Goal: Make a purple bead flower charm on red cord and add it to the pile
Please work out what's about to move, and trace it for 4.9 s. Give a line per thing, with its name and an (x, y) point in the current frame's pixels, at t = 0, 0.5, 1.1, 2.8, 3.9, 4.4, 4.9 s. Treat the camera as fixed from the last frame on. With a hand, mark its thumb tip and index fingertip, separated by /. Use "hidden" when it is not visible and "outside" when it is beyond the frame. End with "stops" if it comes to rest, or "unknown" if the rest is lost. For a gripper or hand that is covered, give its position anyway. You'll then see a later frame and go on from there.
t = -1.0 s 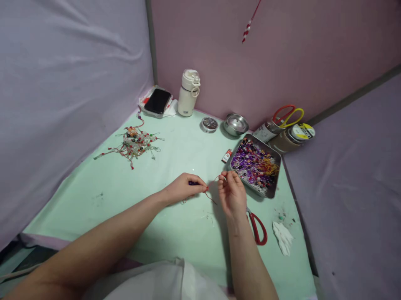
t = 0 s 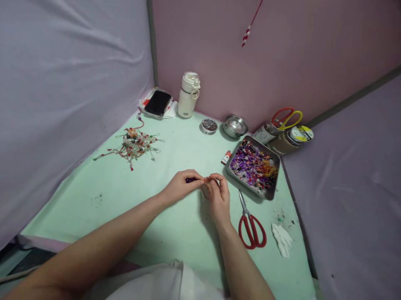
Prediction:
left hand: (205, 181)/(206, 184) (204, 181)/(206, 183) (199, 173)/(202, 175) (201, 180)/(202, 183) (200, 177)/(197, 179) (200, 185)/(202, 187) (202, 185)/(204, 187)
right hand: (213, 180)/(212, 178) (209, 180)/(208, 181) (205, 184)/(204, 185) (217, 180)/(216, 184) unknown

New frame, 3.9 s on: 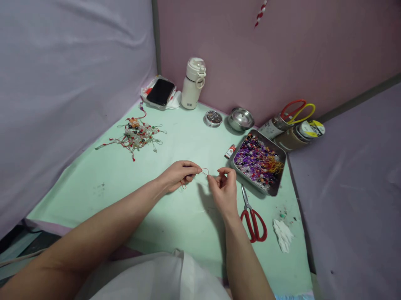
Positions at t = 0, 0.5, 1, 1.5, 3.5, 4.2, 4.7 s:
left hand: (202, 170)/(199, 172) (202, 178)/(203, 180) (205, 177)/(206, 180) (204, 178)/(208, 177) (208, 180)/(207, 180) (204, 170)/(202, 172) (205, 172)/(203, 175)

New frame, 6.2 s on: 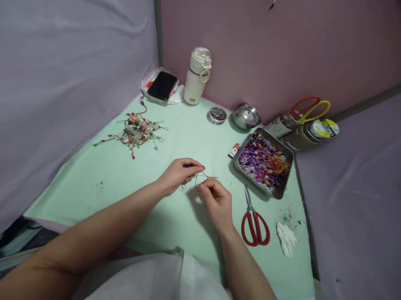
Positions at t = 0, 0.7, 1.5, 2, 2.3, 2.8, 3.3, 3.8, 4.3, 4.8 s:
purple bead flower charm on red cord: (187, 167) (190, 170) (190, 171) (190, 170) (192, 172) (193, 175) (194, 178) (193, 175) (193, 174) (190, 173)
left hand: (204, 168)/(202, 170) (206, 174)/(206, 174) (206, 175)/(207, 176) (205, 174)/(207, 175) (205, 177)/(207, 178) (209, 183)/(209, 184) (211, 187)/(210, 188) (211, 183)/(212, 184) (210, 178)/(212, 178) (208, 173)/(208, 178)
right hand: (201, 186)/(201, 194) (203, 178)/(202, 186) (204, 178)/(203, 186) (203, 179)/(204, 186) (206, 177)/(207, 187) (218, 175)/(219, 176) (240, 171)/(241, 173) (220, 172)/(218, 170) (219, 173)/(214, 169) (213, 175)/(215, 173)

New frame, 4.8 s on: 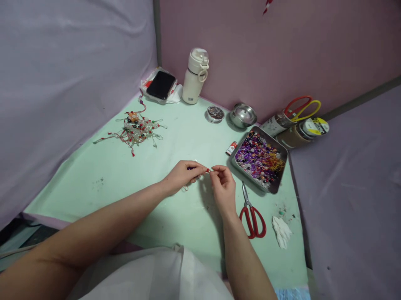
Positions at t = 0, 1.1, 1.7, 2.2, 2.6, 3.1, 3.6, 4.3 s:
purple bead flower charm on red cord: (190, 169) (190, 171) (192, 169) (189, 166) (187, 163) (197, 173) (192, 169) (196, 168)
left hand: (207, 169)/(207, 174) (203, 163)/(204, 163) (207, 173)/(207, 175) (202, 168)/(204, 170) (202, 167)/(202, 169) (201, 177)/(208, 174) (180, 172)/(179, 162) (182, 158)/(180, 161)
right hand: (212, 171)/(213, 170) (208, 176)/(208, 180) (210, 173)/(210, 176) (221, 173)/(220, 176) (219, 170)/(219, 172) (226, 185)/(225, 184) (224, 190)/(223, 192) (235, 188)/(234, 194)

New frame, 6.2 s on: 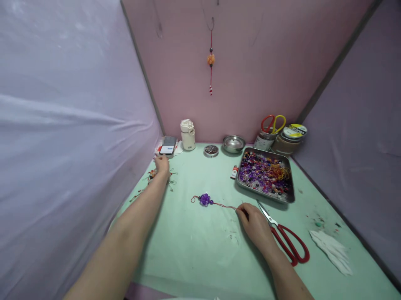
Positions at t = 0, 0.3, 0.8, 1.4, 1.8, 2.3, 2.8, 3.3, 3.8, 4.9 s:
left hand: (172, 154)/(170, 155) (183, 165)/(184, 163) (187, 173)/(189, 170) (168, 155)/(169, 143) (166, 149)/(165, 137) (170, 146)/(172, 135) (169, 147)/(172, 137) (169, 148)/(172, 138) (173, 150)/(176, 143) (189, 196)/(188, 200)
right hand: (239, 208)/(239, 215) (232, 200)/(232, 205) (223, 196)/(223, 200) (224, 196)/(223, 200) (224, 196)/(223, 201) (223, 195)/(223, 201) (223, 195)/(223, 200) (223, 195)/(223, 201) (223, 196)/(223, 201) (236, 196)/(235, 200)

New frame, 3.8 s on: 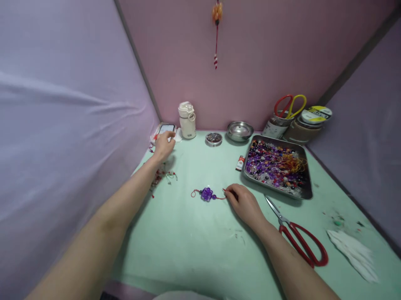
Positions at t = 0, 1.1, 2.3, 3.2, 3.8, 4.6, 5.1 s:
left hand: (170, 141)/(173, 133) (189, 194)/(187, 198) (178, 190)/(178, 193) (179, 190)/(178, 192) (180, 190)/(179, 192) (209, 189)/(211, 184) (248, 203)/(248, 194)
right hand: (228, 193)/(228, 199) (243, 194)/(241, 198) (254, 204)/(251, 210) (255, 211)/(252, 213) (262, 202)/(258, 206) (258, 191)/(254, 187) (256, 201)/(253, 195)

